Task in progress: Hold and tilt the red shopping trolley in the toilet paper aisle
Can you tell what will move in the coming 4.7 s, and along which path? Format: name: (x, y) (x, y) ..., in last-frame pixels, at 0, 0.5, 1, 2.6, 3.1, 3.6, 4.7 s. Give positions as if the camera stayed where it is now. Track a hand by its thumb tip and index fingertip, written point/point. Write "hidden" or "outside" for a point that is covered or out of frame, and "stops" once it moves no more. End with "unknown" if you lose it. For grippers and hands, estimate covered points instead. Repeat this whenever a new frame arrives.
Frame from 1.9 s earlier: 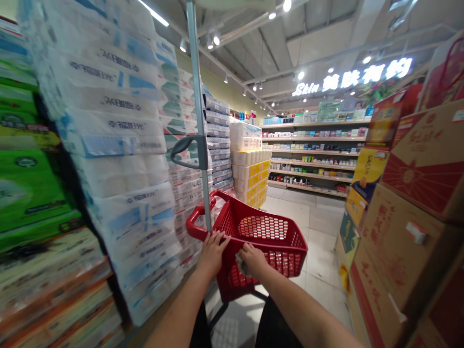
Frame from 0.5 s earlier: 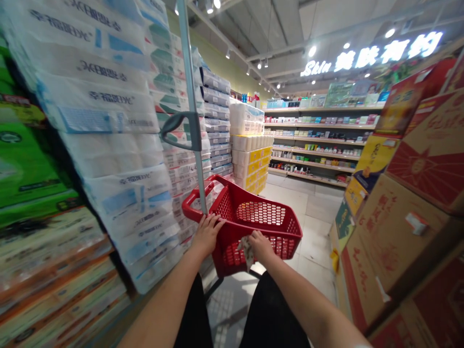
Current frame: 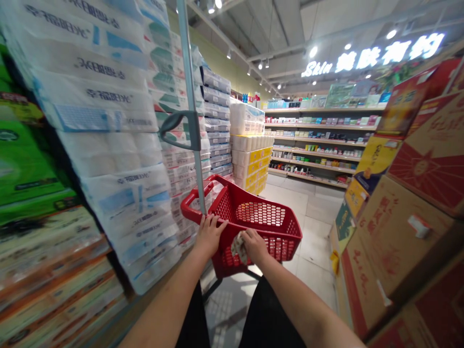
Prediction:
grey-beige cleaning rag: (239, 246) (235, 252) (250, 256) (262, 252) (262, 250) (265, 248) (261, 245)
left hand: (217, 231)/(227, 220) (218, 231)/(227, 221) (233, 234)/(238, 223) (232, 238)/(241, 224) stops
right hand: (246, 242)/(242, 240) (238, 250)/(237, 247) (253, 249)/(252, 248) (270, 245)/(264, 242) (273, 247)/(266, 241) (275, 246)/(268, 243) (271, 244)/(265, 241)

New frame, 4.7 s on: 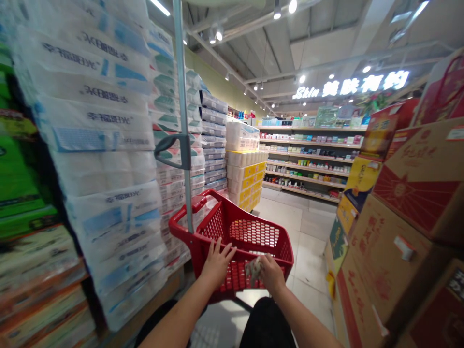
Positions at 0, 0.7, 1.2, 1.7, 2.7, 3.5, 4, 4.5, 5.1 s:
red shopping trolley: (233, 244) (233, 240) (234, 241) (234, 240) (231, 235) (230, 237) (241, 240) (249, 233) (245, 233)
grey-beige cleaning rag: (254, 270) (258, 273) (261, 271) (265, 275) (257, 280) (263, 287) (270, 296) (254, 295) (239, 283)
left hand: (225, 265)/(236, 248) (230, 258)/(237, 245) (233, 265)/(243, 248) (233, 260)/(243, 247) (233, 265)/(243, 247) (231, 267)/(240, 249) (237, 271)/(251, 252) (256, 274)/(260, 267) (235, 273)/(243, 265)
right hand: (265, 269)/(259, 265) (268, 268)/(262, 266) (272, 269)/(265, 265) (272, 273)/(267, 270) (264, 269)/(262, 270) (274, 285)/(267, 277) (284, 293)/(279, 288) (265, 288)/(258, 283) (250, 278)/(246, 274)

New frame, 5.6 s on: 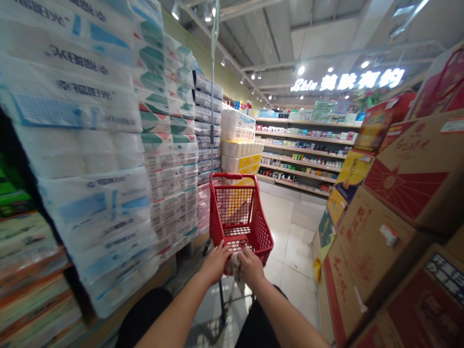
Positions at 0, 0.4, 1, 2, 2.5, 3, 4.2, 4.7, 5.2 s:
grey-beige cleaning rag: (234, 266) (241, 276) (239, 272) (247, 275) (239, 279) (238, 272) (222, 275) (216, 279) (221, 280)
left hand: (221, 265)/(234, 254) (218, 260)/(228, 254) (218, 258)/(225, 255) (219, 266)/(228, 255) (220, 260)/(224, 261) (222, 263)/(228, 261) (207, 270)/(219, 257) (210, 273)/(223, 260) (206, 277)/(223, 259)
right hand: (241, 260)/(237, 259) (242, 268)/(240, 269) (242, 265)/(240, 268) (257, 269)/(250, 265) (251, 275)/(250, 274) (241, 270)/(241, 267) (223, 277)/(220, 276) (216, 283)/(215, 281) (225, 282)/(222, 280)

